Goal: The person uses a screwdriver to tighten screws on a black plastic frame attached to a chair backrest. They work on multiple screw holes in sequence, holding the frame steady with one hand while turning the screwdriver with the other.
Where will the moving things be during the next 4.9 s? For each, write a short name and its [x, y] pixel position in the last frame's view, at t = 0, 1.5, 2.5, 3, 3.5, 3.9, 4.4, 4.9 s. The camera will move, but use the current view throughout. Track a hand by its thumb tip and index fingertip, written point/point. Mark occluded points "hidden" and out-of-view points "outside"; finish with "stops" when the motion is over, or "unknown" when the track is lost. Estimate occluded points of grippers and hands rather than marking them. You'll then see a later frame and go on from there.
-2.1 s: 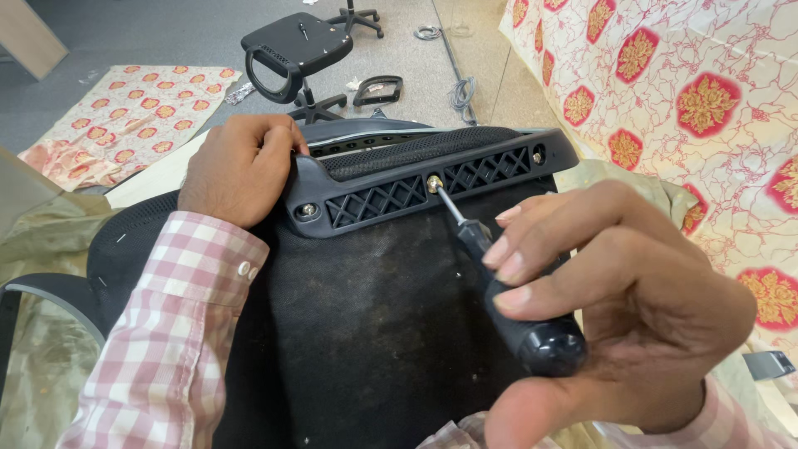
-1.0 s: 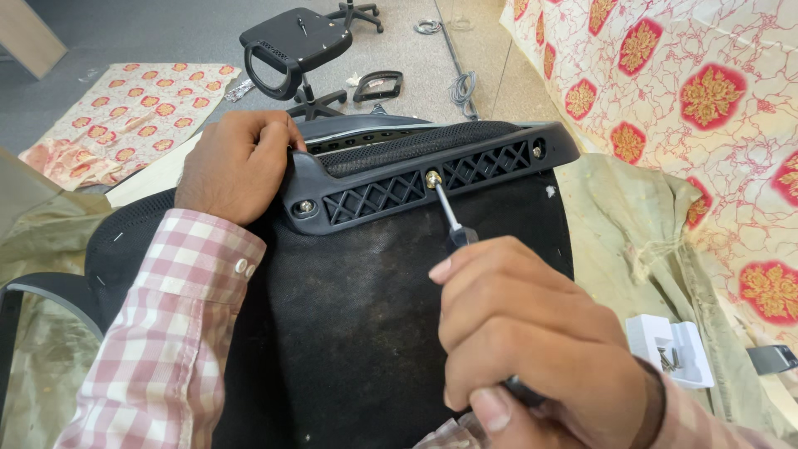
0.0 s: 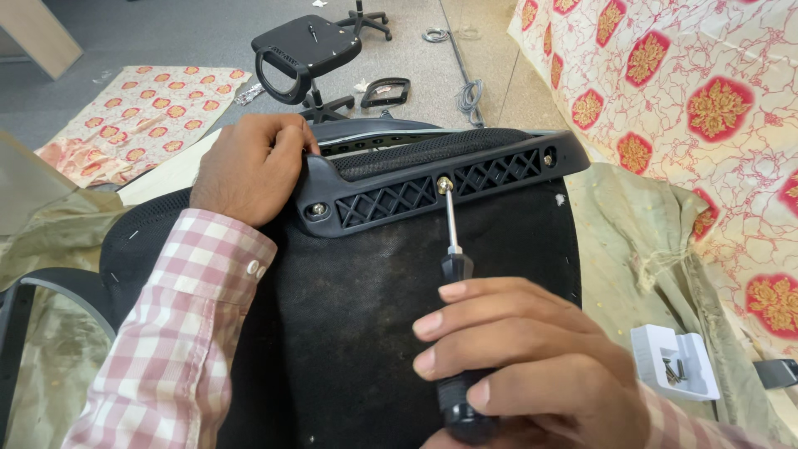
black-handled screwdriver: [458, 272] [530, 217] [575, 210] [577, 197] [573, 204] [572, 202] [569, 200] [566, 209]
right hand: outside/[461, 375] [599, 190]/[565, 213] [619, 220]/[598, 186] [615, 230]/[596, 193] [592, 245]/[587, 175] [607, 232]/[579, 193] [607, 228]/[577, 194] [611, 222]/[591, 201]

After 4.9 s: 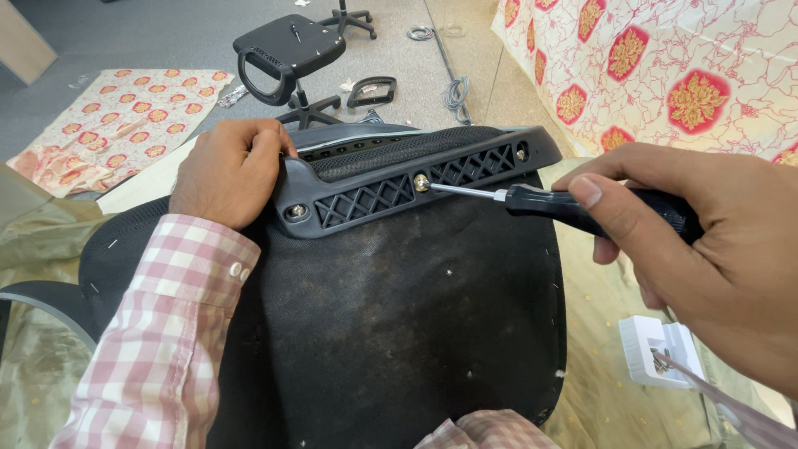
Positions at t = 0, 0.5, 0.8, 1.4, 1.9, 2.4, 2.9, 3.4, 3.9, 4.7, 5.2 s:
black-handled screwdriver: [546, 203] [535, 209] [542, 205] [543, 185] [544, 167] [523, 182] [509, 196] [492, 198] [494, 253] [512, 208] [480, 201]
right hand: [589, 215]/[571, 195] [552, 247]/[548, 199] [565, 234]/[546, 203] [560, 203]/[589, 164] [550, 174]/[630, 87] [529, 199]/[593, 123] [530, 230]/[545, 146] [583, 246]/[573, 247] [489, 327]/[556, 270] [513, 225]/[620, 172] [505, 244]/[571, 197]

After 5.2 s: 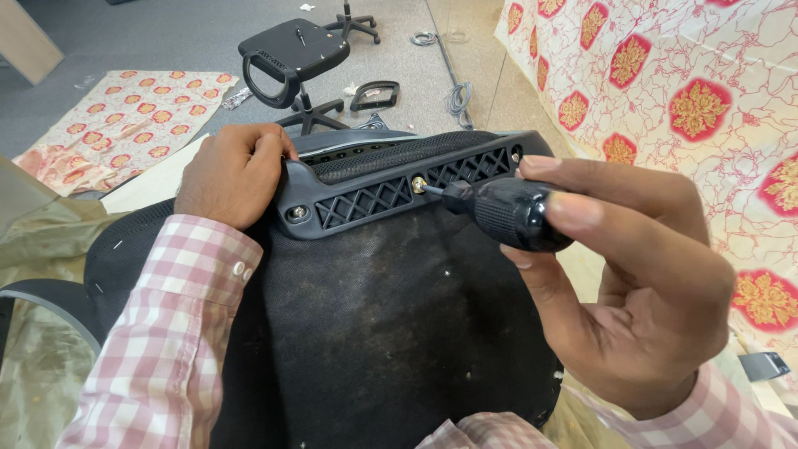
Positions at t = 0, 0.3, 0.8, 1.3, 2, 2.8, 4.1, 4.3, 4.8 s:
black-handled screwdriver: [478, 203] [484, 226] [486, 214] [459, 247] [490, 227] [484, 240] [476, 219] [487, 193] [479, 212]
right hand: [502, 245]/[564, 200] [476, 293]/[551, 261] [526, 264]/[599, 235] [469, 358]/[509, 346] [500, 291]/[578, 235] [479, 292]/[573, 240] [501, 263]/[572, 201] [529, 230]/[595, 158] [504, 247]/[598, 185]

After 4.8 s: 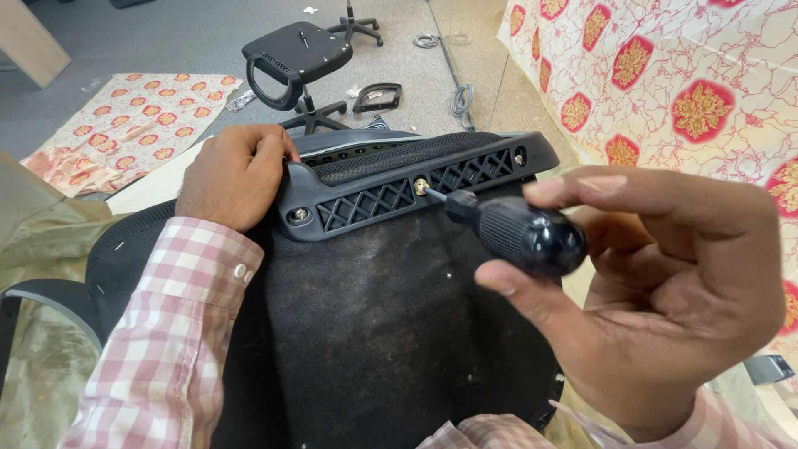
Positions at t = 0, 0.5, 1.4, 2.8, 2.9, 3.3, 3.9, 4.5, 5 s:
black-handled screwdriver: [480, 216] [486, 210] [481, 239] [495, 185] [500, 202] [483, 215] [476, 196] [464, 195] [461, 203]
right hand: [506, 252]/[601, 189] [485, 271]/[552, 176] [486, 271]/[570, 191] [517, 244]/[609, 143] [485, 264]/[592, 165] [493, 246]/[565, 182] [421, 202]/[445, 196] [415, 202]/[431, 175] [425, 201]/[422, 178]

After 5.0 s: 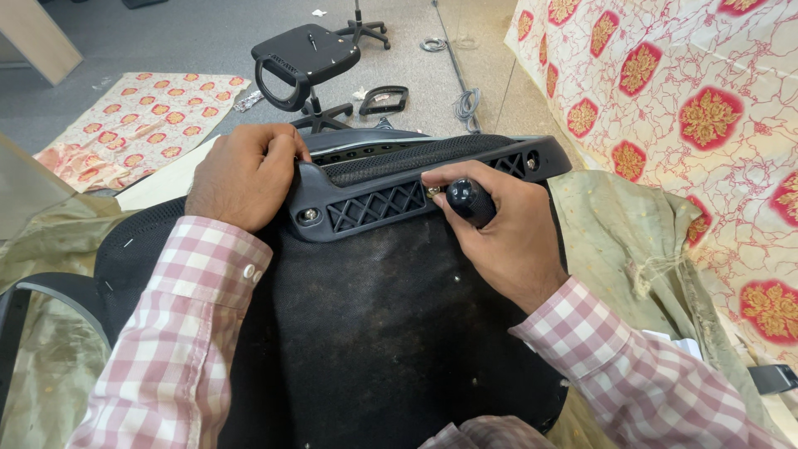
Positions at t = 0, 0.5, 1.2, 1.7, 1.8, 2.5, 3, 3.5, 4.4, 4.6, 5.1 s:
black-handled screwdriver: [470, 202] [467, 196] [628, 324] [642, 387] [634, 386] [700, 143] [689, 142] [690, 140] [675, 131] stops
metal screw: [433, 191] [430, 187] [588, 257] hidden hidden hidden hidden hidden hidden hidden hidden
right hand: [434, 200]/[431, 177] [425, 195]/[441, 188] [600, 265]/[605, 275] [620, 326]/[618, 328] [617, 329]/[617, 331] [745, 138]/[772, 101] [737, 144]/outside [747, 134]/[745, 126] [747, 154]/[766, 124] [755, 164]/[777, 120] [767, 150]/[784, 101]

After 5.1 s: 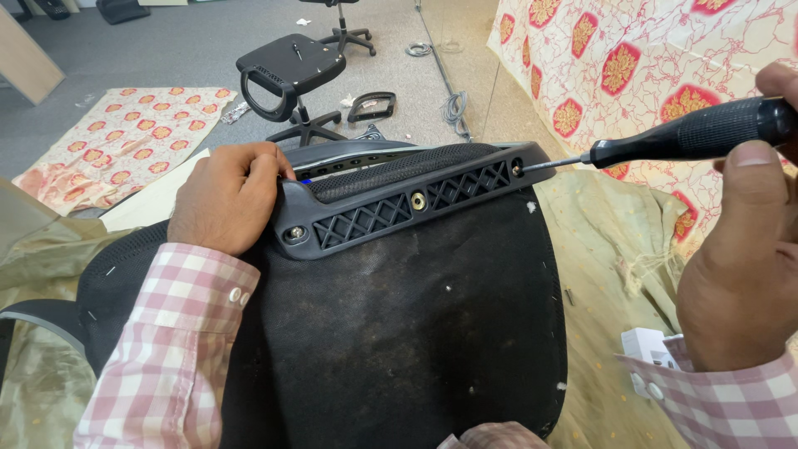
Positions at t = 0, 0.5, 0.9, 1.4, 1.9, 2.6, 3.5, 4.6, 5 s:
black-handled screwdriver: [646, 146] [636, 149] [643, 153] [640, 143] [638, 171] [654, 174] [638, 162] [638, 131] [632, 158]
right hand: [738, 161]/[752, 112] [725, 149]/[751, 120] [745, 163]/[730, 142] [724, 159]/[723, 132] [679, 173]/[728, 140] [699, 156]/[726, 141] [673, 159]/[669, 157] [714, 141]/[699, 89] [658, 148]/[675, 124]

